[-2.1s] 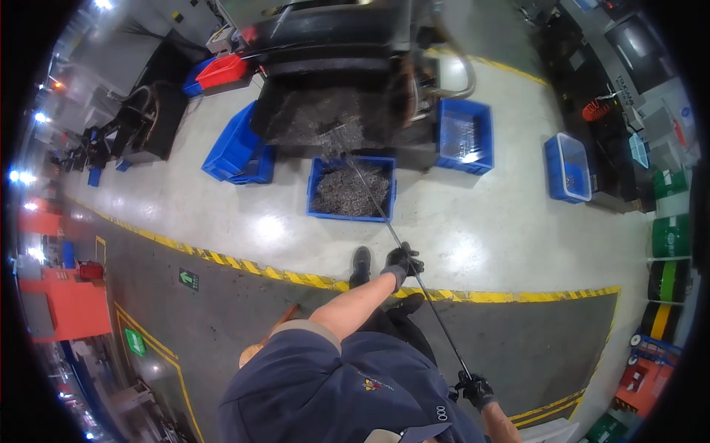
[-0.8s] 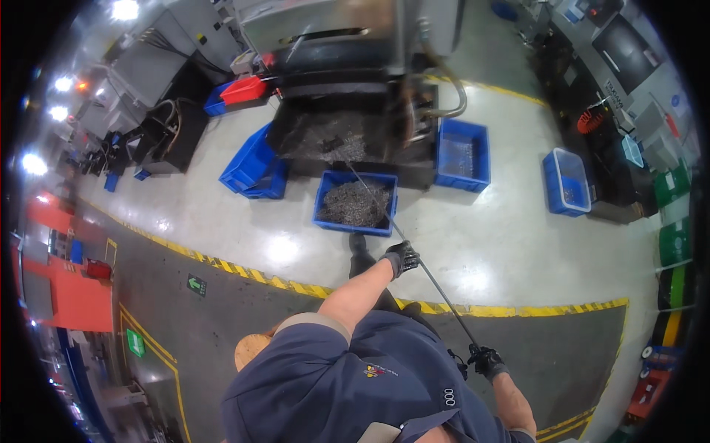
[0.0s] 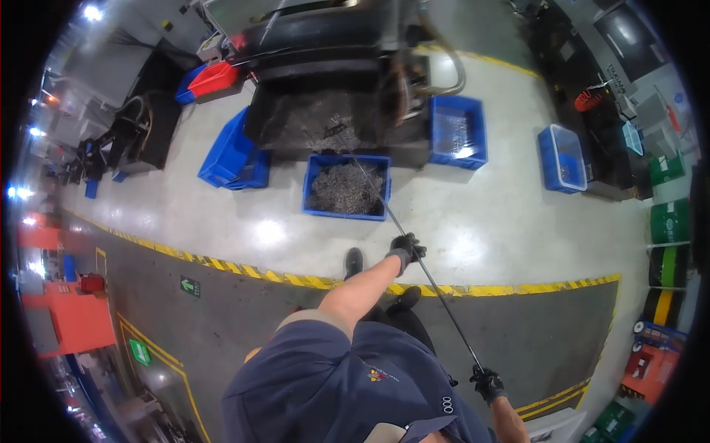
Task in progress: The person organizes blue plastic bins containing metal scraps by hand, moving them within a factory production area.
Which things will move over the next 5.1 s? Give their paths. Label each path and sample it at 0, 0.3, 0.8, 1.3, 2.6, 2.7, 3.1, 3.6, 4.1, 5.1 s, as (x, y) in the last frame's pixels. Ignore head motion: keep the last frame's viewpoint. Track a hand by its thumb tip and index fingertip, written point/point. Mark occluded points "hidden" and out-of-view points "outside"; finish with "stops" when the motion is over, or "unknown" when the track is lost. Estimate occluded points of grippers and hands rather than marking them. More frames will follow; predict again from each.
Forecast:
long metal chip rake: (406, 240) (407, 228) (397, 252) (348, 217) (311, 268) (310, 268) (308, 291) (308, 284) (311, 286) (312, 279)
left hand: (411, 237)/(418, 242) (395, 202)/(403, 209) (393, 217)/(399, 226) (366, 179)/(369, 183) (322, 236)/(324, 252) (321, 239)/(323, 256) (320, 265)/(321, 281) (321, 271)/(319, 279) (321, 283)/(321, 282) (321, 255)/(324, 271)
right hand: (477, 373)/(473, 379) (445, 337)/(444, 330) (444, 382)/(443, 385) (355, 357)/(353, 354) (291, 402)/(294, 395) (290, 404)/(293, 396) (283, 414)/(290, 410) (275, 411)/(277, 408) (268, 409)/(272, 409) (312, 425)/(312, 420)

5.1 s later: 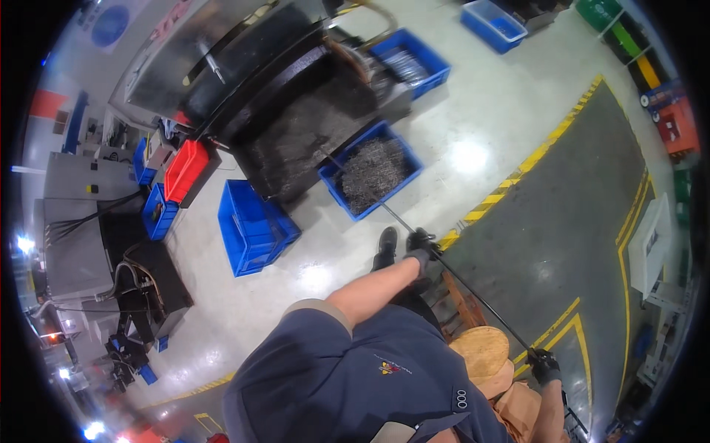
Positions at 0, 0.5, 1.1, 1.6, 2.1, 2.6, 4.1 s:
long metal chip rake: (430, 253) (432, 253) (439, 194) (454, 152) (446, 140) (480, 136) (450, 111)
black metal lid with handle: (255, 75) (255, 75) (255, 75) (255, 75) (255, 75) (255, 75) (288, 111)
left hand: (420, 227)/(434, 237) (426, 230)/(434, 238) (443, 186)/(457, 193) (474, 157)/(479, 161) (350, 129)/(362, 128) (281, 79)/(294, 74) (320, 106)/(316, 98)
right hand: (533, 361)/(529, 358) (518, 357)/(518, 356) (524, 268)/(527, 267) (531, 195)/(528, 200) (557, 200)/(555, 203) (552, 207)/(548, 213) (534, 159)/(531, 167)

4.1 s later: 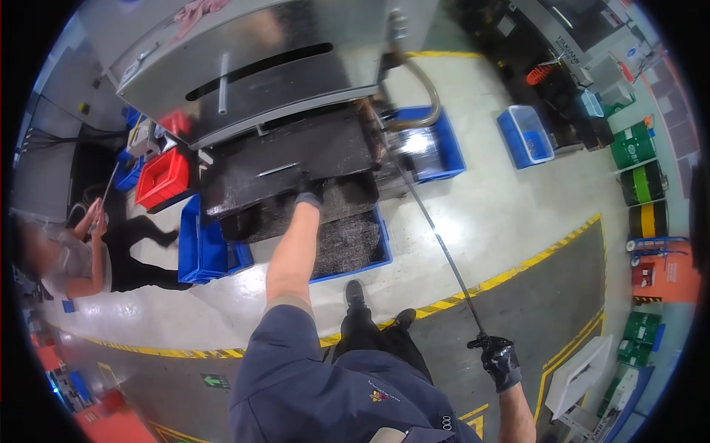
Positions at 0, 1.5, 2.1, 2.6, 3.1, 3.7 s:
long metal chip rake: (443, 246) (492, 45) outside outside (397, 82) (397, 82)
left hand: (323, 172)/(322, 161) (316, 237)/(319, 234) (346, 290)/(344, 278) (345, 288)/(349, 281) (357, 326)/(360, 319) (381, 377)/(382, 372)
right hand: (486, 346)/(480, 351) (461, 65)/(464, 67) (415, 24)/(414, 21) (397, 10)/(387, 5) (451, 128)/(447, 120) (338, 181)/(332, 178)

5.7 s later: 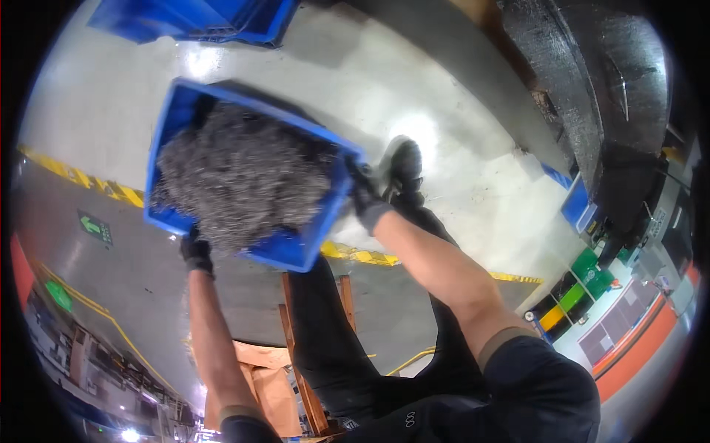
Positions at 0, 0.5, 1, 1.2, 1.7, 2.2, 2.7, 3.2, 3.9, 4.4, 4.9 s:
blue bin of metal shavings: (250, 177) (140, 160) stops
round wooden stool: (318, 371) (318, 371) (318, 371) (318, 371) (318, 371) (331, 384) (416, 324) (482, 209) (499, 271) (496, 252) (496, 252)
blue bin with a few metal rods: (183, 16) (183, 16) (183, 16) (183, 16) (183, 16) (183, 16) (183, 16) (183, 16) (183, 16) (183, 16) outside
left hand: (191, 226)/(196, 223) (174, 279)/(177, 270) (125, 317)/(134, 303) (79, 251)/(95, 238) (349, 363)/(346, 353) (370, 399)/(365, 389) (468, 388)/(465, 365) (576, 297)/(572, 282) (205, 104)/(263, 117) (87, 78)/(113, 81) outside
right hand: (350, 159)/(349, 158) (301, 201)/(290, 190) (477, 330)/(476, 333) (396, 386)/(396, 385) (291, 433)/outside (339, 422)/(339, 408) (461, 382)/(449, 364) (548, 292)/(538, 274) (598, 365)/(600, 351) (281, 92)/(294, 81) outside

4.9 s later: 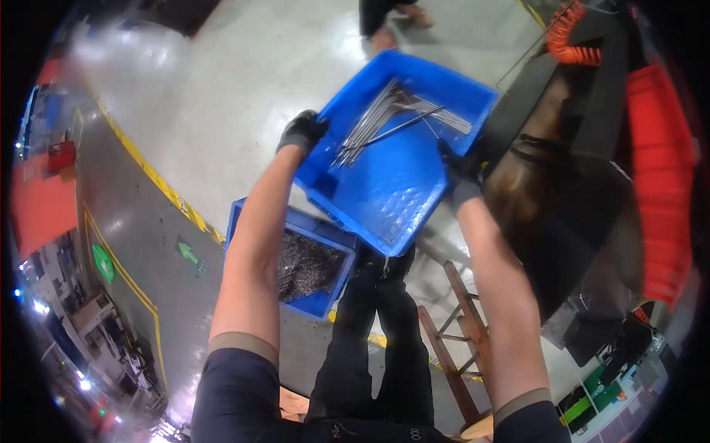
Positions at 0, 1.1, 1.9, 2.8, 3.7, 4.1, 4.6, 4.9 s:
round wooden stool: (464, 365) (464, 365) (464, 365) (464, 365) (493, 384) (498, 390) (505, 403) (505, 403)
blue bin with a few metal rods: (394, 150) (363, 390) (575, 396) (592, 358) (591, 354) (595, 347) (587, 329) (588, 329)
left hand: (327, 121)/(319, 121) (247, 406)/(227, 394) (551, 412)/(544, 398) (583, 379)/(585, 356) (490, 397)/(485, 387) (488, 395)/(485, 380) (445, 372)/(437, 365) (438, 386)/(431, 377)
right hand: (447, 144)/(447, 140) (453, 406)/(470, 384) (593, 406)/(606, 385) (614, 363)/(616, 350) (597, 390)/(595, 381) (593, 383)/(593, 373) (590, 357)/(599, 348) (588, 360)/(593, 348)

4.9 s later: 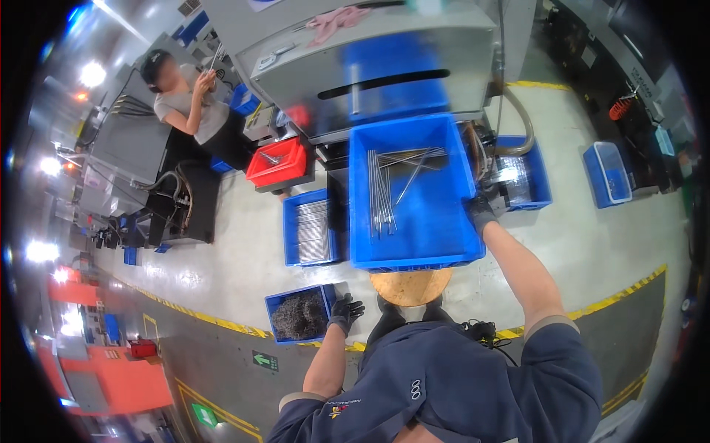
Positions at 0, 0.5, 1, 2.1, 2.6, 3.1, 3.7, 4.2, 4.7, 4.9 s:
blue bin with a few metal rods: (414, 193) (417, 187) (403, 169) (403, 169) (403, 169) (403, 169) hidden hidden hidden hidden
left hand: (348, 295)/(353, 298) (334, 331)/(341, 331) (332, 402)/(340, 400) (316, 408)/(319, 406) (287, 407)/(293, 406) (283, 425)/(289, 424) (194, 378)/(200, 377) (207, 387)/(213, 386) (198, 390)/(202, 389) (196, 393)/(200, 392)
right hand: (464, 198)/(474, 189) (462, 189)/(469, 178) (462, 198)/(474, 183) (327, 279)/(328, 274) (273, 305)/(276, 309) (182, 328)/(186, 328) (206, 285)/(205, 290) (182, 300)/(182, 302) (157, 324)/(159, 326) (152, 323)/(154, 325)

